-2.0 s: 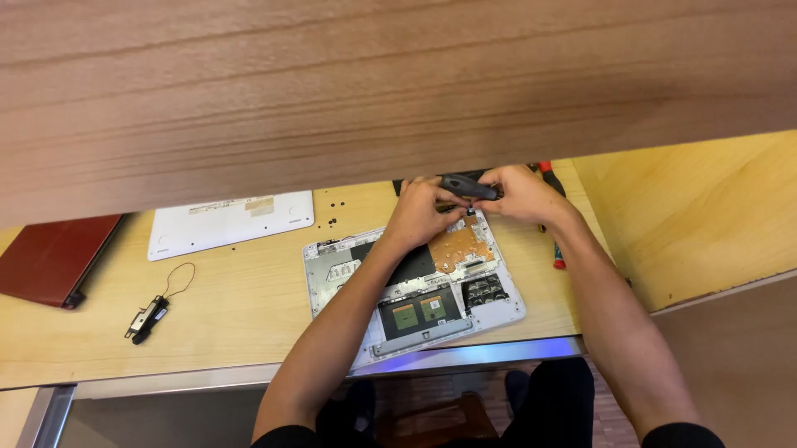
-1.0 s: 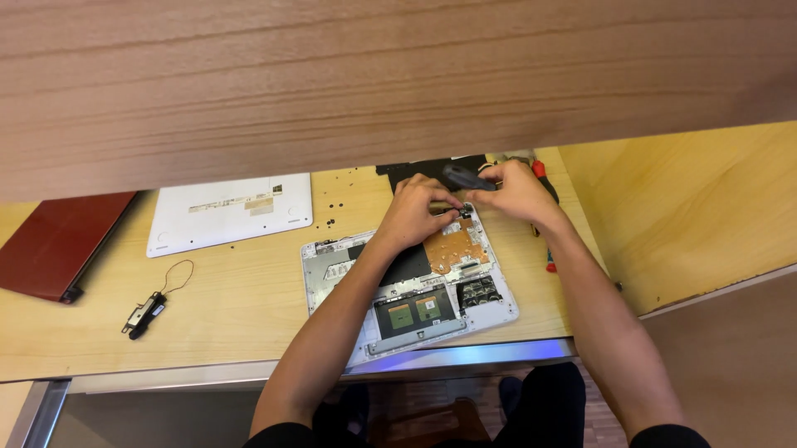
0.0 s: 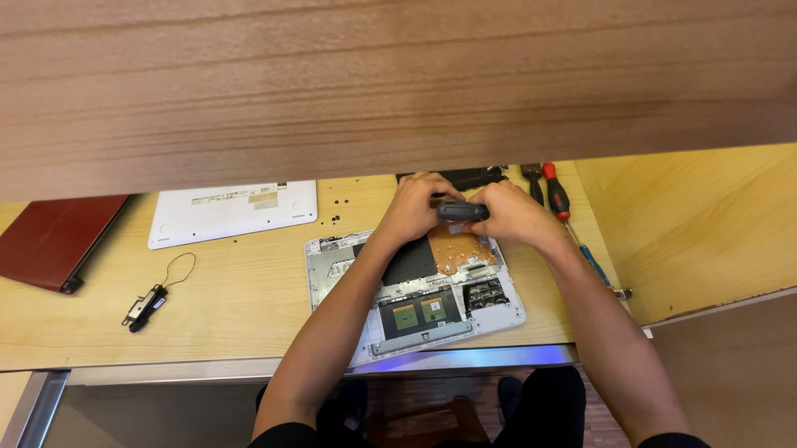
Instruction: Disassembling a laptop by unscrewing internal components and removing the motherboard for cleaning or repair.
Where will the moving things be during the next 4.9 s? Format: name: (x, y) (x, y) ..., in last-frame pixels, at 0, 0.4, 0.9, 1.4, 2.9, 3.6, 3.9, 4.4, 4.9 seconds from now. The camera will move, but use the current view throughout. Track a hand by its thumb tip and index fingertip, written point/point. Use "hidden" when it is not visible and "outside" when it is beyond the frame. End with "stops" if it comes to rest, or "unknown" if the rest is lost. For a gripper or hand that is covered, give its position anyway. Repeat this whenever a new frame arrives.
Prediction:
large gray-handled screwdriver: (462, 212) (477, 191) (469, 208) (472, 199) (474, 187) (473, 188) (475, 188) (477, 191) (478, 193)
right hand: (472, 232)/(467, 223) (485, 216)/(480, 210) (474, 232)/(471, 226) (480, 224)/(478, 216) (469, 210)/(474, 203) (469, 211)/(469, 201) (468, 210)/(471, 197) (469, 212)/(471, 191) (467, 214)/(481, 192)

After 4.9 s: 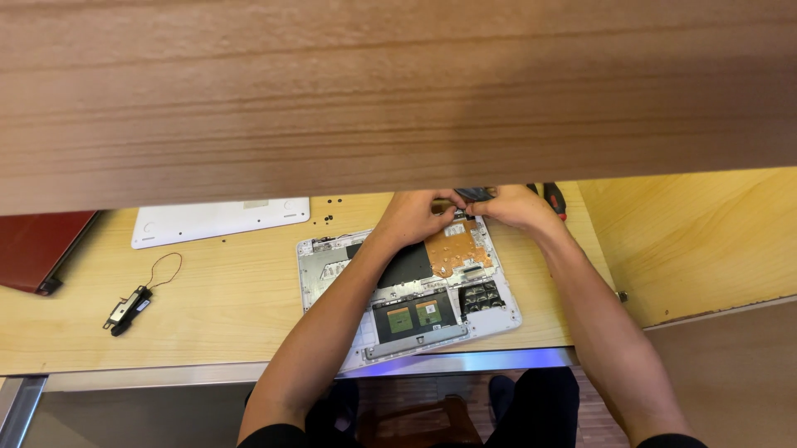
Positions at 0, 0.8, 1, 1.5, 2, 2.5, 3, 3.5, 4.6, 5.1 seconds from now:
large gray-handled screwdriver: (474, 194) (490, 188) (490, 188) (486, 189) (491, 179) (477, 191) (480, 189) (484, 188) hidden hidden
left hand: (452, 215)/(461, 207) (454, 214)/(463, 209) (454, 214)/(463, 210) (455, 217)/(463, 212) (454, 212)/(464, 207) (457, 206)/(466, 200) (470, 207)/(471, 200) (474, 205)/(481, 204) stops
right hand: (464, 215)/(477, 193) (493, 167)/(495, 176) (490, 167)/(491, 177) (495, 169)/(492, 185) (492, 162)/(490, 185) (476, 178)/(482, 186) (467, 190)/(471, 180) (477, 195)/(476, 193) (480, 194)/(484, 193) (459, 199)/(465, 180)

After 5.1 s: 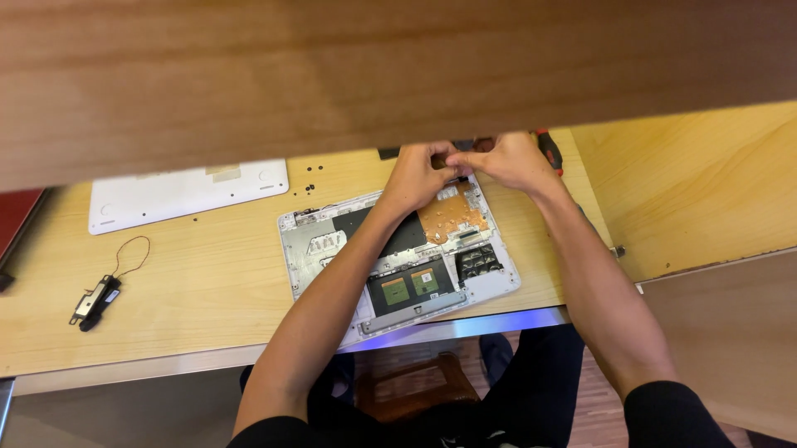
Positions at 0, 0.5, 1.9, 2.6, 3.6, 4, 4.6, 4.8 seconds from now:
right hand: (449, 160)/(454, 139) (474, 144)/(472, 151) (465, 151)/(469, 151) (472, 147)/(474, 152) (461, 162)/(468, 157) (464, 161)/(468, 160) (459, 152)/(466, 153) (462, 153)/(468, 156)

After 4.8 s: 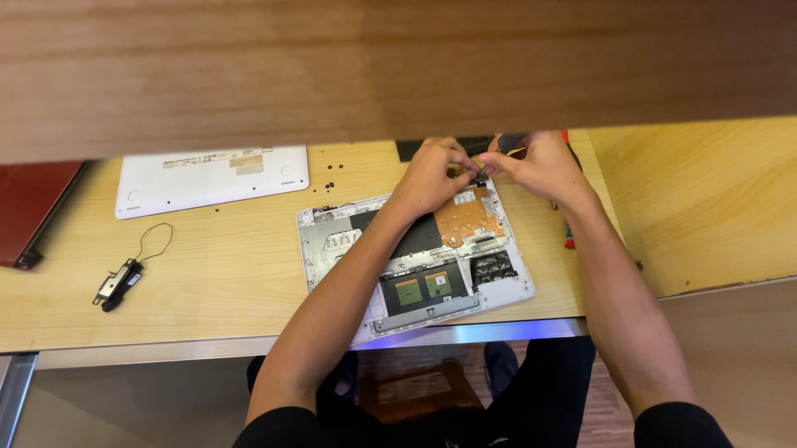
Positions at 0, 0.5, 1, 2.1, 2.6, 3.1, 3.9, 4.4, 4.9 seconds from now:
large gray-handled screwdriver: (509, 143) (509, 142) (509, 137) (490, 129) (490, 136) (489, 138) (488, 142) (513, 117) (512, 122)
left hand: (472, 178)/(475, 172) (472, 178)/(475, 173) (471, 176)/(478, 169) (487, 177)/(481, 165) (490, 170)/(484, 165) (496, 169)/(490, 164) (492, 174)/(485, 166) (495, 174)/(488, 166) (494, 168)/(495, 166)
right hand: (484, 157)/(489, 161) (482, 158)/(488, 161) (477, 163)/(486, 160) (472, 159)/(485, 142) (477, 156)/(491, 146) (476, 148)/(484, 137) (477, 157)/(494, 155) (480, 159)/(494, 154) (484, 163)/(487, 151)

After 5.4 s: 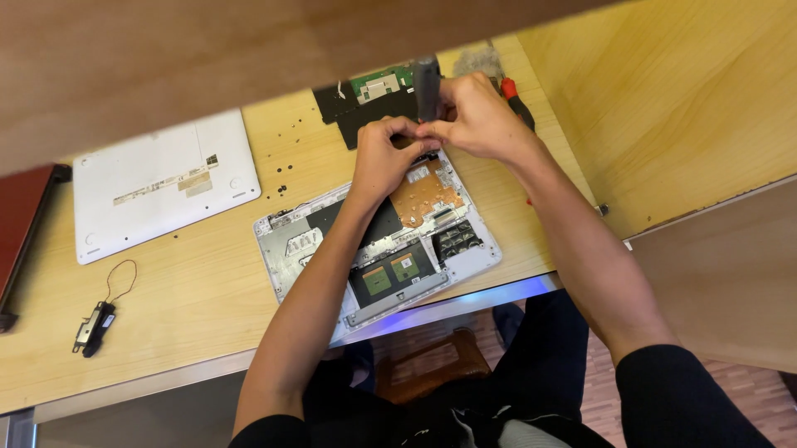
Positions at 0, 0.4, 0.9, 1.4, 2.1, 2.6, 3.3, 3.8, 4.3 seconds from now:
large gray-handled screwdriver: (427, 92) (432, 89) (428, 117) (435, 110) (516, 179) (493, 196) stops
teal precision screwdriver with red cap: hidden hidden (497, 207) (497, 207) (497, 207) (497, 207) (497, 207) (464, 210) (395, 193)
teal precision screwdriver with red cap: (565, 186) (565, 186) (565, 186) (565, 186) (558, 182) (553, 180) (568, 186) (558, 197) (545, 209)
left hand: (440, 145)/(431, 139) (427, 140)/(435, 143) (437, 144)/(441, 134) (439, 141)/(446, 140) (413, 147)/(421, 154) (424, 169)/(424, 168) (419, 160)/(420, 157) (415, 161)/(419, 153) (417, 154)/(419, 150)
right hand: (414, 135)/(431, 126) (410, 139)/(434, 128) (417, 110)/(426, 109) (447, 105)/(429, 110) (500, 185)/(526, 186) (554, 195)/(560, 185) (575, 206)/(579, 190) (515, 195)/(520, 186) (474, 142)/(466, 126)

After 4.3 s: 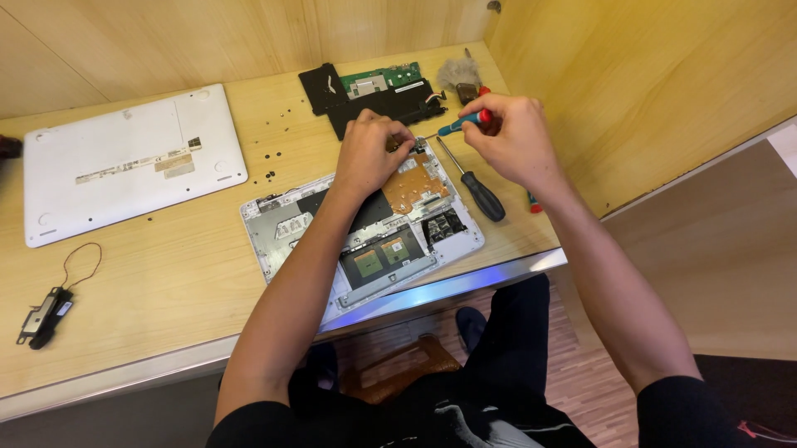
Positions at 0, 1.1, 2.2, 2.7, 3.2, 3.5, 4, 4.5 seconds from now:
teal precision screwdriver with red cap: (458, 124) (432, 117) (428, 112) (424, 107) (418, 106) (408, 106) (427, 113) (418, 94)
left hand: (409, 146)/(410, 143) (410, 145)/(411, 145) (409, 147)/(411, 145) (409, 146)/(411, 145) (420, 138)/(420, 138) (419, 132)/(424, 130) (428, 135)/(427, 122) (421, 132)/(429, 127)
right hand: (467, 132)/(460, 118) (453, 111)/(447, 115) (443, 104)/(461, 115) (430, 98)/(446, 113) (402, 92)/(455, 98) (404, 99)/(439, 91) (410, 86)/(457, 101) (410, 101)/(408, 100)

